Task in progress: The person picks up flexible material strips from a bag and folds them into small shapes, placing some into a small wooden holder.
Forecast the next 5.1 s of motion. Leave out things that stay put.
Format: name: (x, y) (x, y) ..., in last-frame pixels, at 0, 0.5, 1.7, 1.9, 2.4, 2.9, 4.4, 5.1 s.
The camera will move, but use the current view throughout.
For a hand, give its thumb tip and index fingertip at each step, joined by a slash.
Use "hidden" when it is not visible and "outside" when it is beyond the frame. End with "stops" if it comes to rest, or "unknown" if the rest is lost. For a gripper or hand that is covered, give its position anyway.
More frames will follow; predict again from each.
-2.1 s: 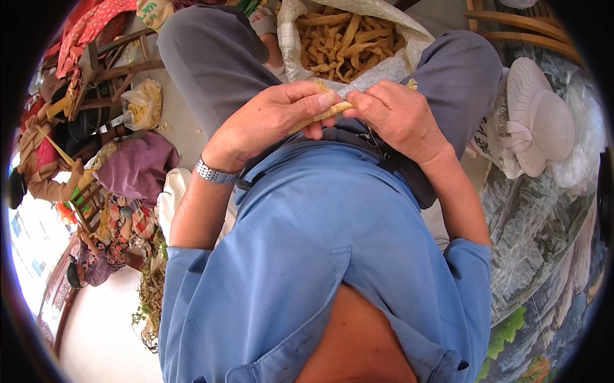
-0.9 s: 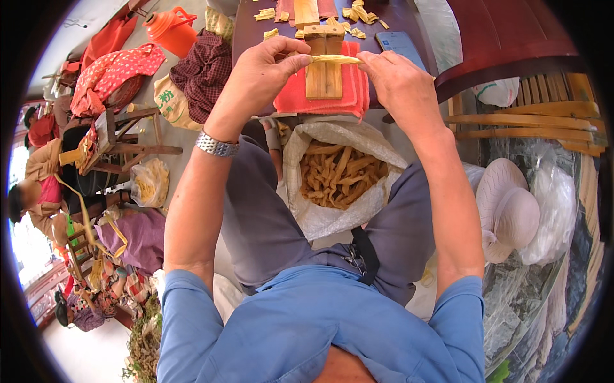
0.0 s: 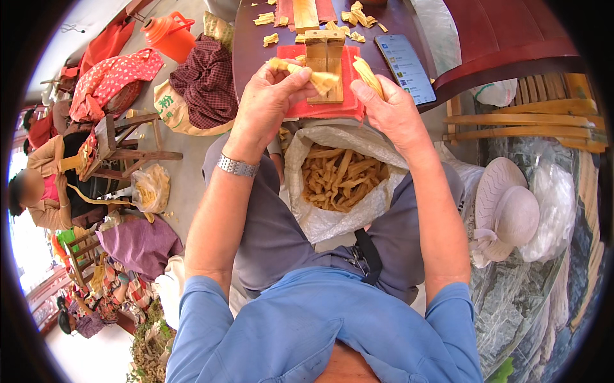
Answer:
short yellow tofu skin strip: (367, 77) (353, 66) (348, 61) (368, 65) (362, 70) (355, 119) hidden hidden
small yellow tofu skin piece: (302, 74) (300, 71) (303, 68) (300, 73) (337, 129) hidden hidden hidden
left hand: (306, 69)/(302, 65) (317, 68)/(304, 67) (320, 66)/(316, 63) (311, 66)/(304, 66) (347, 131)/(345, 117) (344, 114)/(342, 113) (172, 79)/(169, 67) (205, 51)/(206, 46)
right hand: (354, 85)/(358, 96) (334, 78)/(344, 55) (340, 72)/(354, 73) (358, 74)/(373, 78) (350, 81)/(358, 87) (342, 130)/(352, 125) (356, 93)/(356, 79) (332, 124)/(330, 111)

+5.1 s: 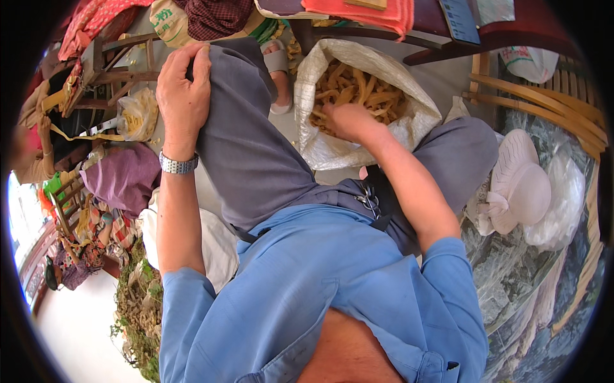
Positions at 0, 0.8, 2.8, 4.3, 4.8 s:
long yellow tofu skin strip: hidden (303, 134) (379, 68) (326, 134) (327, 137)
left hand: (205, 51)/(205, 45) (306, 96)/(331, 111) (294, 160)/(282, 143) (301, 147)/(302, 155) (308, 143)/(309, 150)
right hand: (332, 124)/(330, 111) (294, 164)/(291, 156) (503, 14)/outside (351, 143)/(355, 131) (343, 137)/(349, 149)

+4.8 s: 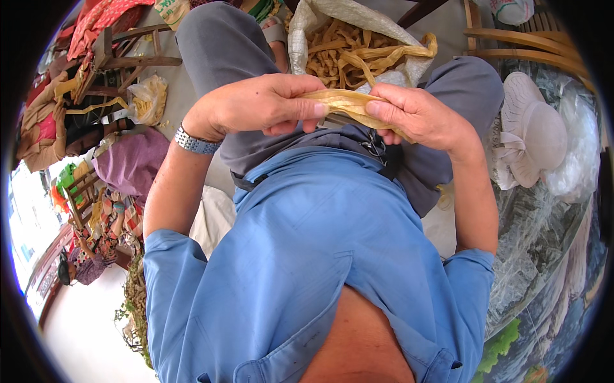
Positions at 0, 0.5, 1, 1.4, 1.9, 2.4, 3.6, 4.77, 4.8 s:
long yellow tofu skin strip: (350, 104) (344, 112) (336, 108) (331, 121) (329, 122) (333, 114) (331, 84) (331, 61) (334, 63)
left hand: (329, 108)/(329, 116) (322, 113)/(324, 116) (313, 124)/(329, 126) (300, 122)/(310, 121) (299, 121)/(311, 125) (312, 118)/(320, 115) (329, 112)/(337, 107) (325, 77)/(331, 62) (329, 80)/(329, 62)
right hand: (368, 107)/(372, 120) (364, 106)/(368, 124) (354, 105)/(358, 117) (347, 127)/(360, 122) (346, 136)/(364, 126) (348, 124)/(363, 120) (339, 106)/(325, 79) (342, 67)/(332, 71) (344, 68)/(333, 72)

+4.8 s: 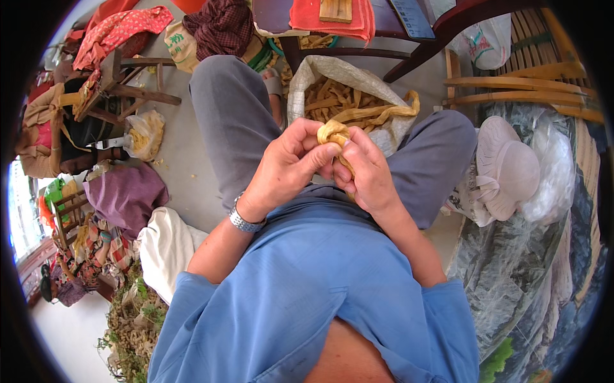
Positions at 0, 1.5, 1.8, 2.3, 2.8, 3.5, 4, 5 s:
long yellow tofu skin strip: (333, 134) (337, 182) (353, 197) (358, 177) (378, 156) (341, 160) (340, 151) (359, 170)
left hand: (329, 151)/(329, 133) (339, 165)/(349, 177) (351, 208)/(334, 211) (315, 169)/(311, 174) (343, 179)/(352, 166) (337, 165)/(352, 164) (330, 160)/(336, 146) (334, 187)/(353, 173)
right hand: (341, 139)/(332, 141) (372, 181)/(364, 174) (375, 195)/(370, 190) (368, 201)/(390, 195) (393, 181)/(372, 147) (345, 170)/(333, 164) (345, 165)/(345, 156) (348, 173)/(347, 171)

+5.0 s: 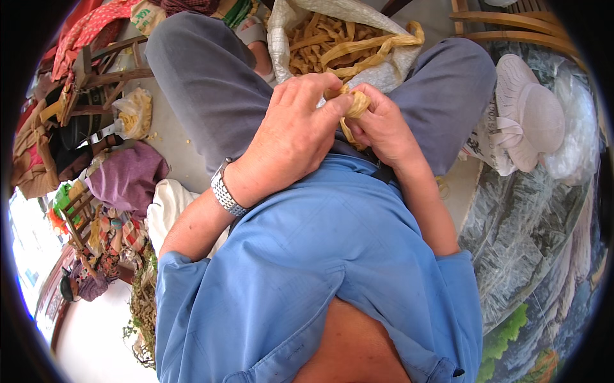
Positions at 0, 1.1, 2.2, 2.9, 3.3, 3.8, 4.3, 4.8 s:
long yellow tofu skin strip: (354, 103) (340, 129) (347, 143) (383, 114) (381, 122) (379, 122) (388, 137) (381, 106)
left hand: (325, 125)/(345, 106) (331, 149)/(314, 138) (337, 156)/(338, 146) (334, 171)/(327, 183) (331, 198)/(311, 214) (338, 171)/(327, 182) (324, 226)/(291, 231) (326, 145)/(328, 143)
right hand: (342, 108)/(341, 106) (361, 138)/(361, 132) (368, 154)/(382, 149) (339, 175)/(348, 165) (346, 200)/(350, 186) (334, 178)/(333, 151) (346, 211)/(366, 203) (329, 164)/(348, 153)

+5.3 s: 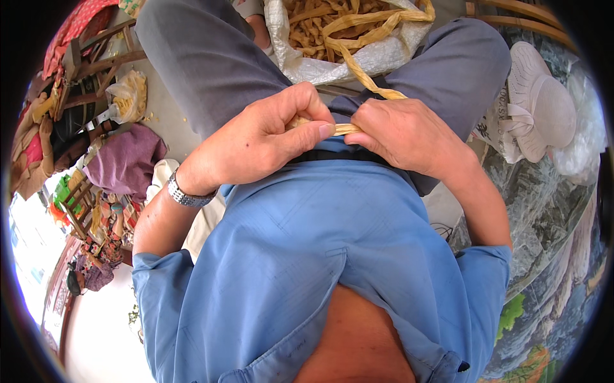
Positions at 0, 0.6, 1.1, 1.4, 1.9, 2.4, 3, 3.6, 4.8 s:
long yellow tofu skin strip: (369, 88) outside outside outside outside outside outside (303, 29) (332, 47)
left hand: (330, 126)/(324, 129) outside unknown
right hand: (349, 139)/(375, 127) outside unknown

